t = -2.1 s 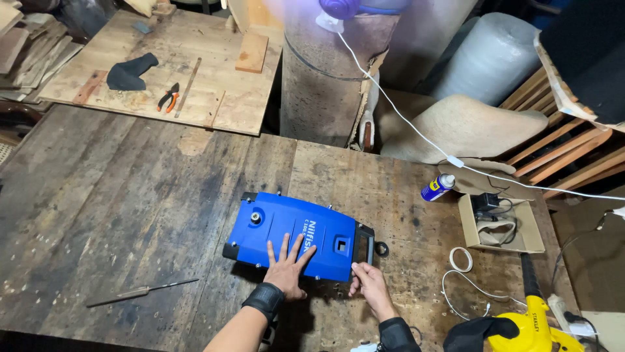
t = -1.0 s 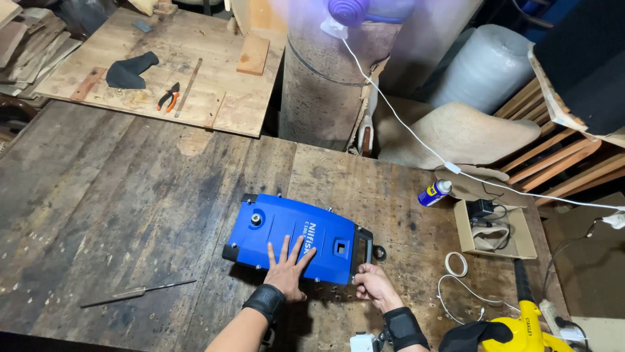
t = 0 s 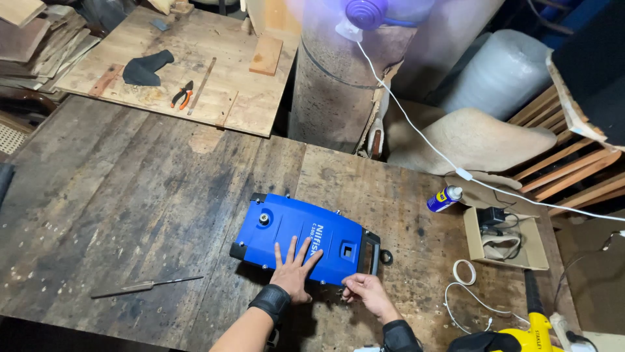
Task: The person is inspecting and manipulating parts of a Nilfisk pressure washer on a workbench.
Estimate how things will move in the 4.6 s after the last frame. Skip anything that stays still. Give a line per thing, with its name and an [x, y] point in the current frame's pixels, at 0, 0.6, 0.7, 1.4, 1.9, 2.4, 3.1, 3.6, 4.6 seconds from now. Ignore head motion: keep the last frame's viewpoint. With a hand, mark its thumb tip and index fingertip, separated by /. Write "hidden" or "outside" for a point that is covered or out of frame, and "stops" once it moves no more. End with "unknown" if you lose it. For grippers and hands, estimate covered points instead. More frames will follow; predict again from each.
small metal hex key: [347, 284] [364, 278] [367, 279] hidden hidden [366, 279] [365, 282] stops
right hand: [348, 281]/[342, 284] [375, 272]/[362, 275] [378, 273]/[363, 276] [366, 264]/[359, 279] [355, 282]/[360, 278] [373, 279]/[377, 276] [350, 282]/[352, 272] [377, 272]/[362, 281] [366, 286]/[361, 279]

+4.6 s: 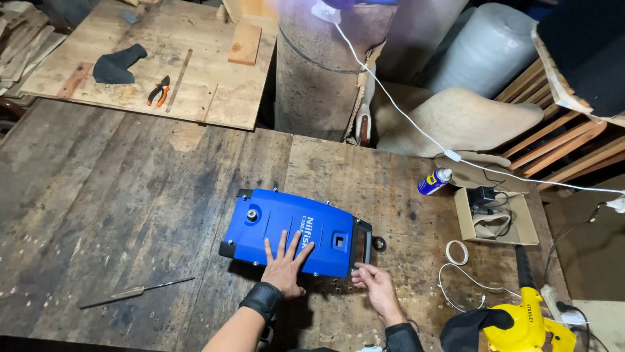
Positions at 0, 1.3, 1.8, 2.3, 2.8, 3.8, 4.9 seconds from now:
right hand: [361, 270]/[356, 263] [366, 266]/[361, 261] [359, 248]/[358, 259] [359, 253]/[356, 253] [360, 264]/[350, 272] [369, 258]/[356, 263] [350, 266]/[353, 264]

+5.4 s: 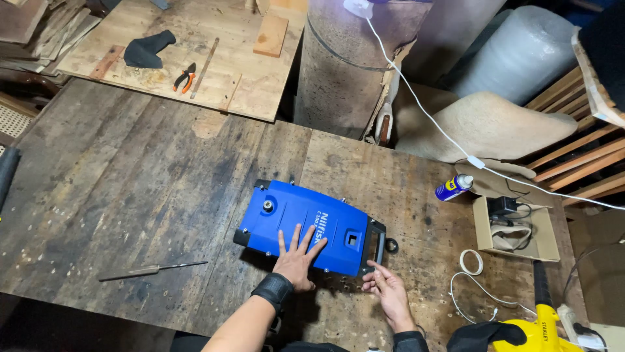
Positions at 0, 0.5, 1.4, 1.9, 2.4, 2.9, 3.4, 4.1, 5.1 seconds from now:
small metal hex key: hidden hidden [370, 267] hidden hidden hidden hidden hidden [384, 277]
right hand: [374, 272]/[368, 262] [374, 255]/[367, 264] [383, 262]/[368, 263] [365, 271]/[362, 267] [378, 256]/[366, 262] [374, 270]/[368, 262] [368, 258]/[366, 267] [375, 254]/[370, 263] [392, 274]/[383, 270]

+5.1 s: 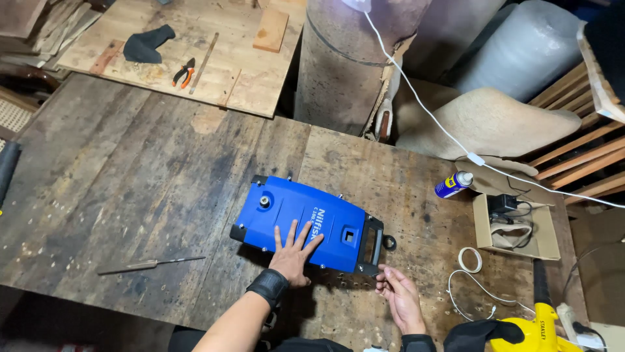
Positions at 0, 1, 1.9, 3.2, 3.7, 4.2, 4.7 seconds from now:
small metal hex key: [381, 273] [384, 233] [367, 263] [342, 274] hidden hidden hidden
left hand: [306, 283]/[321, 234] [308, 278]/[322, 230] [290, 248]/[307, 226] [322, 269]/[307, 217] [307, 279]/[308, 228] [291, 282]/[305, 238] [276, 273]/[301, 237]
right hand: [389, 270]/[380, 266] [381, 234]/[383, 225] [361, 263]/[360, 256] [352, 274]/[342, 268] [348, 284]/[342, 278] [299, 303]/[297, 306] [314, 306]/[311, 295]

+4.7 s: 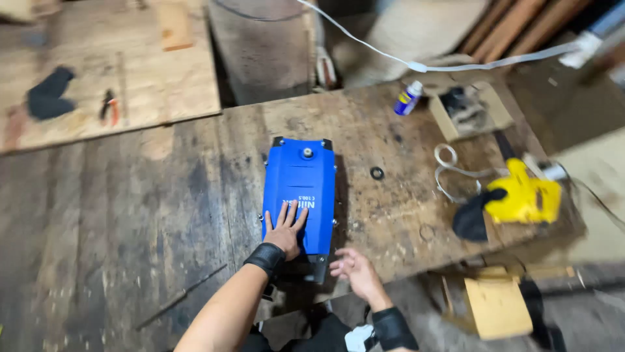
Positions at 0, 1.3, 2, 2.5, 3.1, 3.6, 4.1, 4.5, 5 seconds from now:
small metal hex key: hidden [336, 274] hidden hidden hidden [324, 269] [331, 270] [335, 269] [338, 276]
left hand: [298, 248]/[306, 208] [301, 234]/[317, 218] [301, 236]/[318, 220] stops
right hand: [342, 261]/[335, 254] [336, 271]/[336, 265] [334, 269]/[331, 264] [338, 264]/[331, 265] [339, 262]/[337, 261] [330, 258]/[329, 259] [337, 261]/[331, 268] [333, 267]/[334, 259] [331, 270]/[331, 265]

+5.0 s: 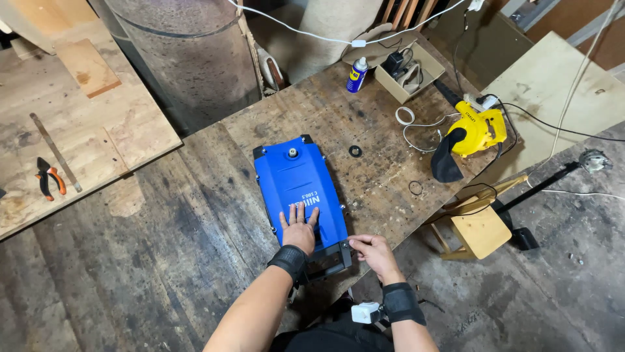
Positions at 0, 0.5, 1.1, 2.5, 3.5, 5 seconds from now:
right hand: [352, 242]/[348, 239] [344, 240]/[342, 236] [339, 239]/[342, 239] [348, 239]/[341, 234] [343, 245]/[349, 247] [342, 240]/[345, 241]

